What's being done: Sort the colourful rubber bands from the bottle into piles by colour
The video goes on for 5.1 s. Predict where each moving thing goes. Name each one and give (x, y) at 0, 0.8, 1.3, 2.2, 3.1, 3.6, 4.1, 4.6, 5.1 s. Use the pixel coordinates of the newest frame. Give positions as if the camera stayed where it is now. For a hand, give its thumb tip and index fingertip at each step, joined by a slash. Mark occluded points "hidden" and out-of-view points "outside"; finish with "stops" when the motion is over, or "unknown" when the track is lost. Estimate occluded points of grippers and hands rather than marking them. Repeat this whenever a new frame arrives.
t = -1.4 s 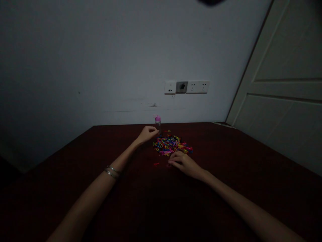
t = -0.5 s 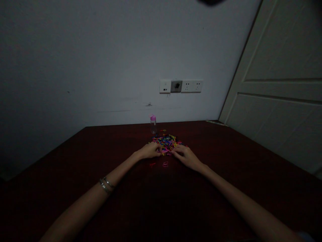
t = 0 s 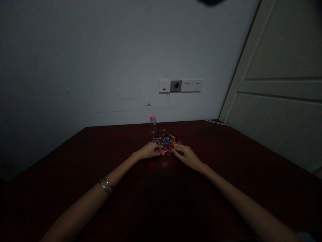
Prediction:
yellow rubber band: hidden (162, 147) (163, 149) (176, 162) stops
left hand: (160, 154)/(159, 155) (161, 147)/(160, 148) (165, 150)/(164, 152) (172, 158)/(172, 159) (153, 140)/(153, 145) (153, 141)/(153, 145) (152, 141)/(152, 145) (151, 141)/(152, 145) (158, 139)/(157, 142)
right hand: (173, 152)/(171, 154) (175, 149)/(173, 152) (180, 146)/(177, 148) (182, 152)/(180, 148) (185, 149)/(180, 147) (181, 158)/(176, 158) (191, 148)/(187, 147) (190, 149)/(184, 145) (187, 155)/(180, 150)

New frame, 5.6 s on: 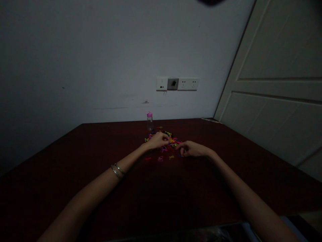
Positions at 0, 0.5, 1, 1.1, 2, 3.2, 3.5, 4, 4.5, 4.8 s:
red rubber band: hidden hidden hidden hidden hidden hidden hidden hidden (171, 146) (163, 148)
left hand: (169, 142)/(170, 144) (178, 147)/(180, 146) (180, 145)/(182, 145) (184, 148)/(186, 148) (153, 133)/(151, 139) (143, 132)/(143, 137) (144, 133)/(144, 137) (169, 149)/(171, 148) (170, 148)/(171, 150) (163, 148)/(163, 150)
right hand: (184, 156)/(176, 152) (188, 140)/(185, 138) (188, 137)/(186, 135) (188, 136)/(187, 134) (185, 143)/(183, 142) (185, 155)/(182, 155) (185, 148)/(182, 147) (186, 146)/(183, 145) stops

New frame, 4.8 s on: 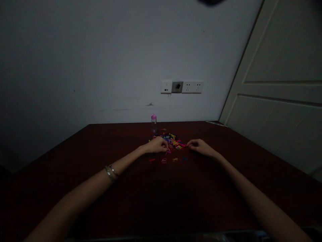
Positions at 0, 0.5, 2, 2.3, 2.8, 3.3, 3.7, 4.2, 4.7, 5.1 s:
red rubber band: (168, 150) (154, 155) (153, 159) (153, 159) (153, 159) hidden hidden hidden hidden hidden
blue rubber band: hidden hidden hidden hidden (171, 147) (171, 149) (173, 144) (180, 148) (182, 158) (182, 158)
left hand: (167, 150)/(168, 152) (154, 155)/(154, 157) (147, 132)/(148, 137) (147, 132)/(148, 137) (146, 132)/(148, 137) (146, 132)/(148, 137) (146, 132)/(148, 137) (147, 132)/(148, 137) (149, 133)/(150, 136) (175, 151)/(174, 151)
right hand: (190, 148)/(187, 147) (188, 148)/(184, 147) (168, 152)/(165, 153) (169, 151)/(166, 152) (173, 150)/(170, 149) (172, 151)/(171, 151) (175, 143)/(174, 144) (182, 147)/(182, 148) (184, 149)/(183, 149) (187, 144)/(186, 145)

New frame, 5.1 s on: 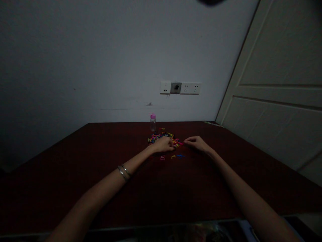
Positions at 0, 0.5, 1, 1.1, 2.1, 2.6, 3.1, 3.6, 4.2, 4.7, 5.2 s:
black rubber band: hidden (176, 150) (193, 155) (192, 154) hidden hidden hidden hidden hidden hidden hidden
pink rubber band: hidden hidden hidden hidden hidden hidden hidden hidden (160, 149) (165, 146) (162, 156)
left hand: (173, 149)/(172, 150) (175, 151)/(175, 151) (192, 154)/(194, 155) (191, 153)/(193, 154) (183, 141)/(183, 142) (141, 131)/(143, 132) (142, 133)/(144, 132) stops
right hand: (185, 142)/(184, 143) (187, 142)/(185, 142) (188, 141)/(186, 141) (188, 141)/(186, 141) (188, 141)/(186, 141) (184, 144)/(182, 141) (165, 151)/(160, 147) (164, 152)/(157, 148) (162, 149)/(157, 146) (165, 145)/(164, 136) (163, 157)/(158, 148)

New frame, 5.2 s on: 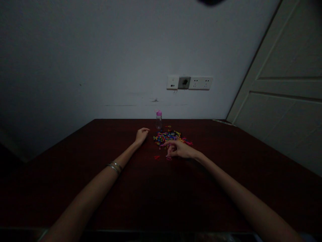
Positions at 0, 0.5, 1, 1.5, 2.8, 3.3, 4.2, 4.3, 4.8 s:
dark pink rubber band: hidden hidden hidden (168, 148) (173, 167) stops
pink rubber band: hidden hidden hidden hidden (176, 148) (173, 151) (165, 157) stops
black rubber band: hidden hidden hidden hidden hidden hidden (171, 148) (171, 147) (201, 152)
left hand: (148, 132)/(150, 131) (154, 133)/(155, 132) (172, 153)/(166, 151) (165, 148)/(166, 150) (165, 142)/(166, 143) (160, 137)/(160, 140) (168, 149)/(169, 150) (170, 147)/(170, 148) (199, 151)/(199, 152)
right hand: (168, 156)/(163, 147) (180, 141)/(177, 138) (187, 135)/(186, 133) (185, 138)/(183, 137) (179, 150)/(178, 152) (176, 152)/(174, 153) (186, 140)/(184, 140) (188, 138)/(186, 139) (196, 135)/(194, 135)

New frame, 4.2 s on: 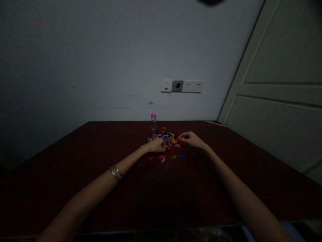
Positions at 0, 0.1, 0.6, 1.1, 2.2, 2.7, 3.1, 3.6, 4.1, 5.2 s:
black rubber band: (166, 149) (166, 148) (194, 152) hidden hidden hidden hidden hidden hidden hidden
red rubber band: hidden hidden hidden (175, 145) (152, 159) stops
yellow rubber band: hidden hidden hidden hidden hidden hidden hidden hidden (162, 143) (174, 154)
left hand: (163, 150)/(163, 151) (164, 148)/(165, 149) (193, 151)/(193, 152) (154, 126)/(155, 129) (143, 129)/(144, 132) (145, 130)/(146, 132) (160, 140)/(160, 140) (162, 146)/(162, 146) (164, 143)/(163, 143) (174, 153)/(173, 154)
right hand: (180, 141)/(178, 141) (181, 139)/(180, 140) (189, 136)/(187, 136) (178, 146)/(175, 146) (155, 157)/(150, 153) (178, 138)/(175, 136) stops

